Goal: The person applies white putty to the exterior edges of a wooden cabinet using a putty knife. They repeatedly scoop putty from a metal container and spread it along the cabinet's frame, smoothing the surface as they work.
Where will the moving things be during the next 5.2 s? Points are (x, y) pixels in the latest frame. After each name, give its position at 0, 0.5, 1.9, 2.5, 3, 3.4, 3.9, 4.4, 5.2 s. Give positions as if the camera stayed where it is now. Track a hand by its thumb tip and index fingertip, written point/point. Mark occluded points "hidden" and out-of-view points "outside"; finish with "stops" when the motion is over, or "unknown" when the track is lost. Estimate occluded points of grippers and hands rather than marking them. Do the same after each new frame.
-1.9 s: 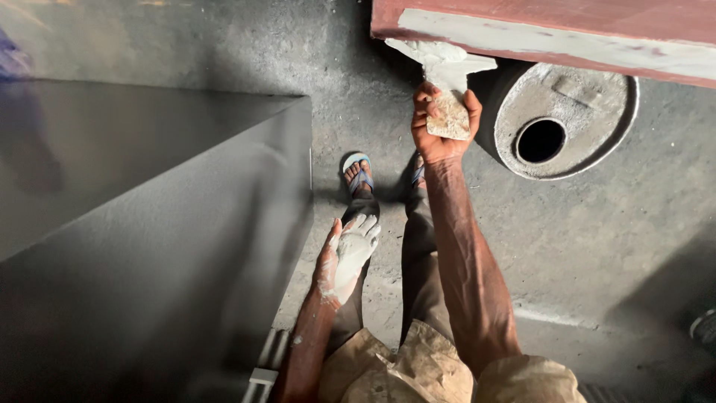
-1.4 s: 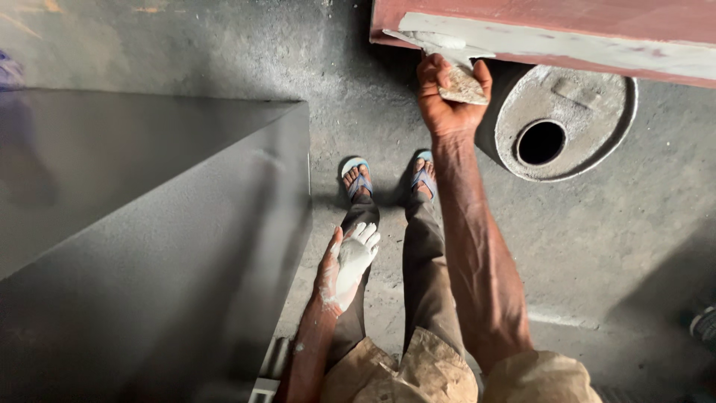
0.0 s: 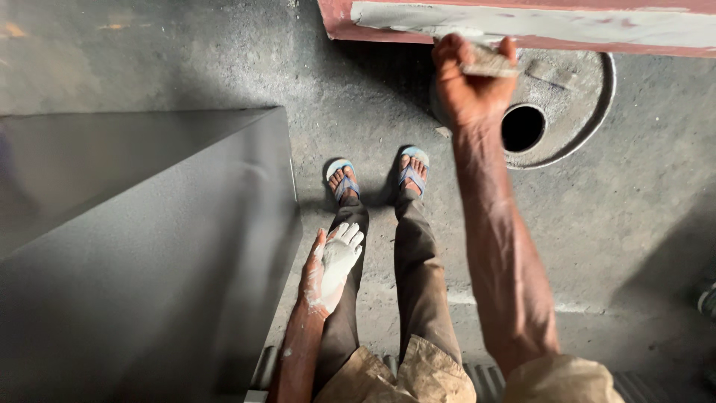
wide T-shaped putty knife: (481, 54) (490, 79) (493, 98) (517, 157) (583, 111) (632, 90) (635, 183) (493, 207) (602, 164)
left hand: (318, 232)/(347, 225) (316, 215)/(344, 201) (335, 218)/(354, 213) (341, 218)/(358, 215) (390, 214)/(398, 211) (434, 211)/(435, 206) (477, 139)/(493, 142) (458, 141)/(492, 124) (447, 177)/(453, 174)
right hand: (507, 50)/(473, 44) (538, 86)/(496, 76) (524, 107)/(502, 105) (551, 163)/(524, 154) (617, 120)/(584, 104) (665, 76)/(627, 65) (671, 193)/(645, 181) (500, 260)/(508, 212) (626, 178)/(602, 169)

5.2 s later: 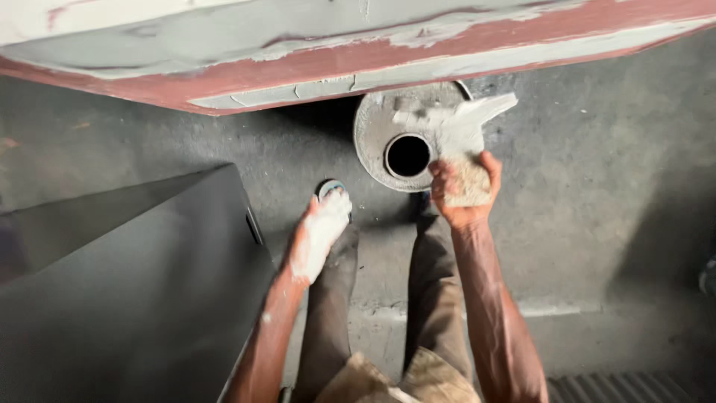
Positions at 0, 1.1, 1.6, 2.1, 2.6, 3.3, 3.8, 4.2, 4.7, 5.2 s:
wide T-shaped putty knife: (460, 139) (513, 71) (420, 208) (432, 204) (464, 191) (475, 73) (503, 58) (495, 88) (491, 53) (526, 43)
left hand: (310, 189)/(338, 182) (326, 207)/(351, 197) (332, 161)/(383, 145) (359, 155)/(402, 157) (364, 185)/(375, 184) (357, 203)/(365, 196) (357, 204)/(367, 197) (353, 204)/(367, 198) (349, 204)/(361, 199) (355, 199)/(367, 193)
right hand: (489, 147)/(461, 144) (540, 57)/(511, 74) (421, 260)/(415, 212) (447, 231)/(434, 193) (499, 213)/(448, 202) (506, 76)/(490, 84) (546, 68)/(521, 73) (528, 101)/(505, 94) (522, 48)/(502, 58) (571, 46)/(535, 47)

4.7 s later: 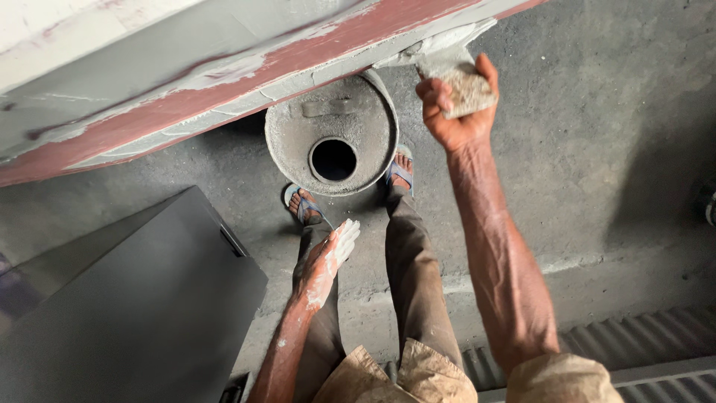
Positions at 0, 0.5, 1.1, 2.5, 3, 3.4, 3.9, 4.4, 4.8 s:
wide T-shaped putty knife: (450, 67) (465, 65) (376, 221) (487, 67) (519, 37) (509, 141) (410, 223) (409, 248) (558, 63)
left hand: (332, 235)/(349, 224) (335, 232)/(352, 219) (307, 164)/(356, 137) (347, 243)/(353, 228) (359, 243)/(363, 227) (363, 210)/(371, 195) (351, 163)/(390, 136) (345, 139)/(406, 138) (342, 217)/(360, 207)
right hand: (480, 57)/(461, 70) (513, 61)/(474, 69) (388, 273)/(389, 226) (525, 64)/(486, 56) outside (527, 156)/(498, 135) (429, 279)/(424, 228) (449, 276)/(420, 235) (551, 85)/(560, 43)

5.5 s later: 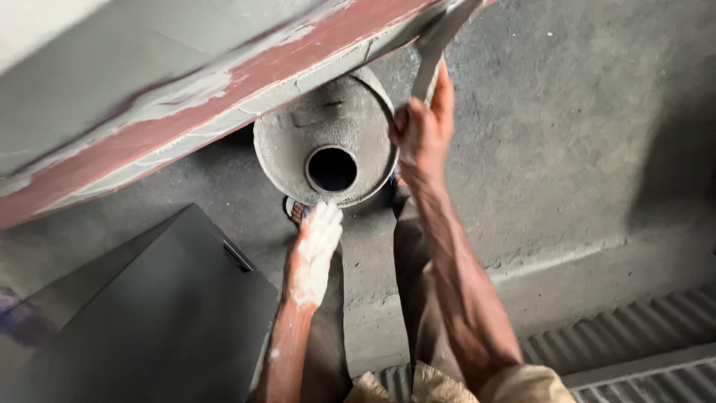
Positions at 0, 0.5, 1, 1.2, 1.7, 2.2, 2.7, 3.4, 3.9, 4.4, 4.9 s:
wide T-shaped putty knife: (431, 58) (366, 242) (447, 212) (449, 233) (514, 44) (536, 23) (403, 100) (385, 211) outside (482, 20) (351, 71)
left hand: (303, 224)/(323, 206) (321, 183)/(370, 165) (296, 198)/(345, 168) (301, 203)/(354, 179) (283, 238)/(329, 217) (287, 246)/(327, 228) (282, 198)/(313, 178) (267, 181)/(320, 146) (271, 245)/(309, 225) (275, 245)/(311, 222) (258, 243)/(293, 217)
right hand: (422, 112)/(448, 68) (400, 299)/(396, 254) (459, 252)/(428, 229) (470, 250)/(442, 227) (509, 70)/(529, 25) (550, 13)/outside (418, 143)/(419, 102) (406, 244)/(401, 195) (552, 1)/outside (469, 46)/(507, 1) (343, 111)/(365, 57)

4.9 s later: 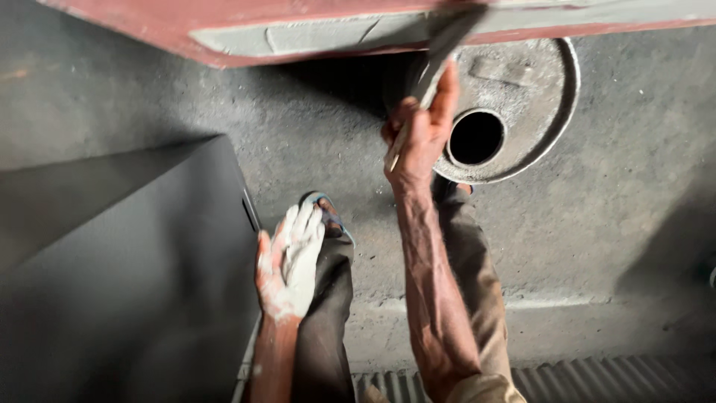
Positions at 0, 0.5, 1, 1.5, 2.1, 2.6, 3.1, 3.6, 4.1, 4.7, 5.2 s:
wide T-shaped putty knife: (433, 69) (380, 231) (567, 139) (682, 33) (348, 79) (359, 219) (408, 164) (157, 78) (100, 33) outside (352, 236)
left hand: (258, 235)/(297, 208) (298, 182)/(347, 164) (281, 203)/(330, 178) (307, 244)/(343, 223) (234, 260)/(269, 224) (268, 199)/(308, 170) (255, 241)/(283, 209) (314, 247)/(333, 226) (306, 243)/(328, 221) (295, 243)/(316, 219) (275, 249)/(300, 212)
right hand: (412, 110)/(449, 59) (383, 290)/(380, 247) (573, 157)/(545, 153) (695, 39)/(667, 25) (342, 110)/(366, 54) (372, 274)/(355, 228) (408, 201)/(412, 156) (208, 83)/(143, 75) (162, 15)/(77, 3) (353, 14)/outside (375, 289)/(334, 263)

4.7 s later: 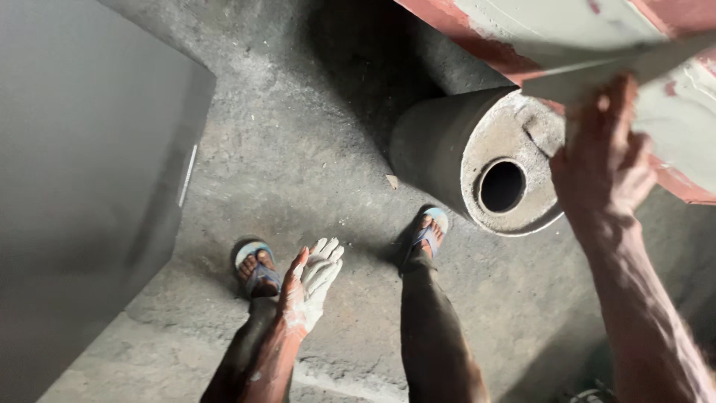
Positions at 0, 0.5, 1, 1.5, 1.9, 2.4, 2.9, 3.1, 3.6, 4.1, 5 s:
wide T-shaped putty knife: (599, 81) (427, 282) (441, 215) (533, 139) (437, 76) (423, 267) (410, 234) (472, 182) (452, 103) (402, 245) (516, 270)
left hand: (304, 250)/(324, 242) (310, 241)/(358, 226) (266, 223)/(318, 199) (227, 295)/(268, 275) (228, 291)/(268, 268) (289, 204)/(345, 203) (268, 199)/(321, 185) (259, 242)/(302, 228) (214, 303)/(262, 281) (238, 219)/(289, 211) (285, 245)/(315, 244)
right hand: (581, 144)/(596, 89) (412, 348)/(392, 296) (434, 246)/(434, 218) (524, 143)/(540, 138) (424, 73)/(463, 65) (416, 312)/(393, 273) (413, 265)/(403, 233) (470, 198)/(474, 186) (440, 102)/(462, 99) (414, 273)/(386, 253) (518, 286)/(512, 271)

